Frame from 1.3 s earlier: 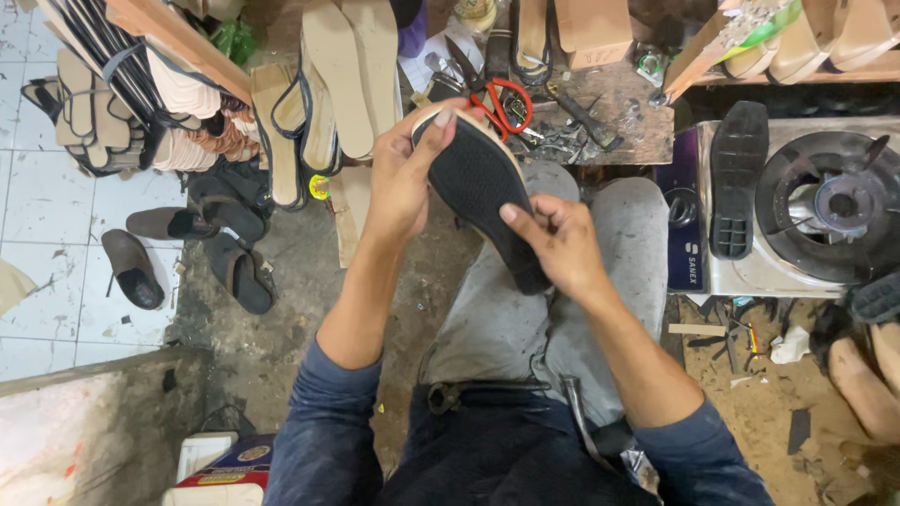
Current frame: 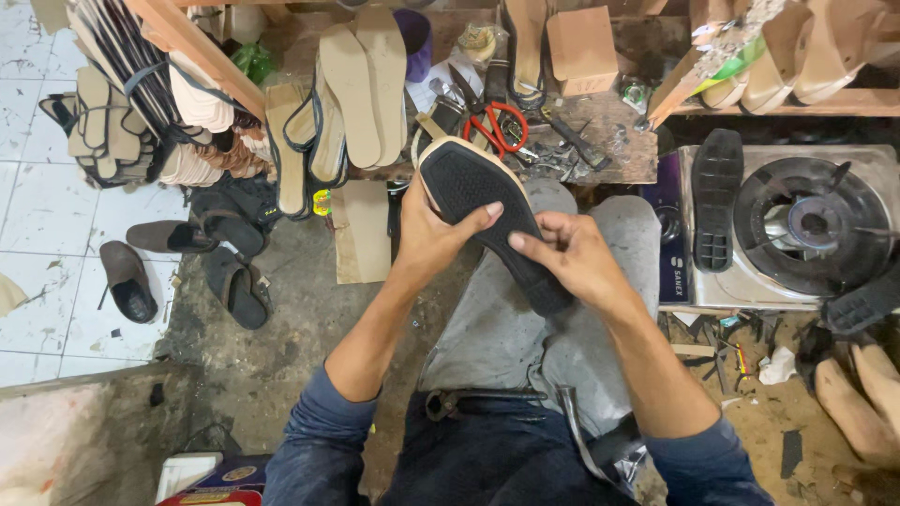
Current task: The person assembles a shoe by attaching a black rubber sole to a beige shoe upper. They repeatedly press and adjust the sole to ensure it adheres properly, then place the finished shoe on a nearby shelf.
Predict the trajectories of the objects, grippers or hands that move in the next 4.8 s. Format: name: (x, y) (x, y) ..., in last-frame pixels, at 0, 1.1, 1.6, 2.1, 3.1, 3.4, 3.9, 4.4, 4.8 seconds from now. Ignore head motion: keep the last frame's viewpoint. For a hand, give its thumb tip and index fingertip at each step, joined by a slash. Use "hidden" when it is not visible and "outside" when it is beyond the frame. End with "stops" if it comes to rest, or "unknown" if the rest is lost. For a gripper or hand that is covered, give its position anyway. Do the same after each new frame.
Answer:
beige shoe with black rubber sole: (492, 221) (568, 342) (568, 330) (572, 318) (628, 253) (619, 261) (591, 266) (575, 256) (584, 257)
left hand: (495, 209)/(464, 159) (564, 331)/(557, 296) (559, 321)/(553, 289) (567, 307)/(557, 280) (648, 300)/(658, 217) (638, 308)/(660, 243) (597, 304)/(608, 250) (549, 273)/(546, 238) (541, 273)/(542, 233)
right hand: (521, 244)/(519, 243) (577, 340)/(614, 306) (578, 331)/(604, 293) (576, 324)/(626, 264) (627, 287)/(670, 265) (621, 299)/(654, 286) (590, 298)/(619, 281) (564, 295)/(609, 248) (559, 285)/(575, 261)

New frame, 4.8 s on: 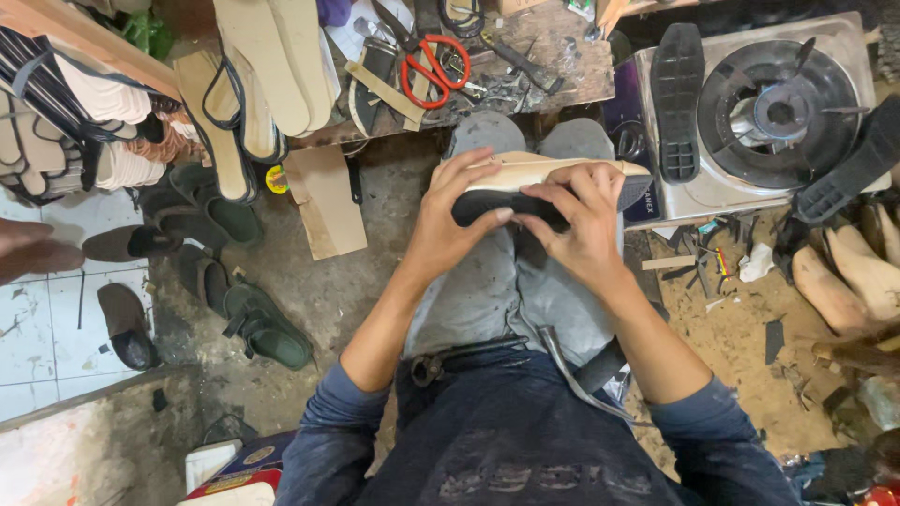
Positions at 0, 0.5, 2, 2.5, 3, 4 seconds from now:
beige shoe with black rubber sole: (541, 188) (534, 184) (520, 192) (520, 196) (513, 199) (516, 203)
left hand: (501, 213)/(495, 171) (505, 208)/(496, 177) (544, 220)/(545, 172) (541, 217)/(549, 170) (570, 215)/(573, 175) (582, 221)/(583, 184)
right hand: (521, 223)/(533, 194) (515, 209)/(528, 193) (576, 213)/(589, 200) (583, 215)/(599, 187) (588, 213)/(601, 193) (595, 216)/(598, 191)

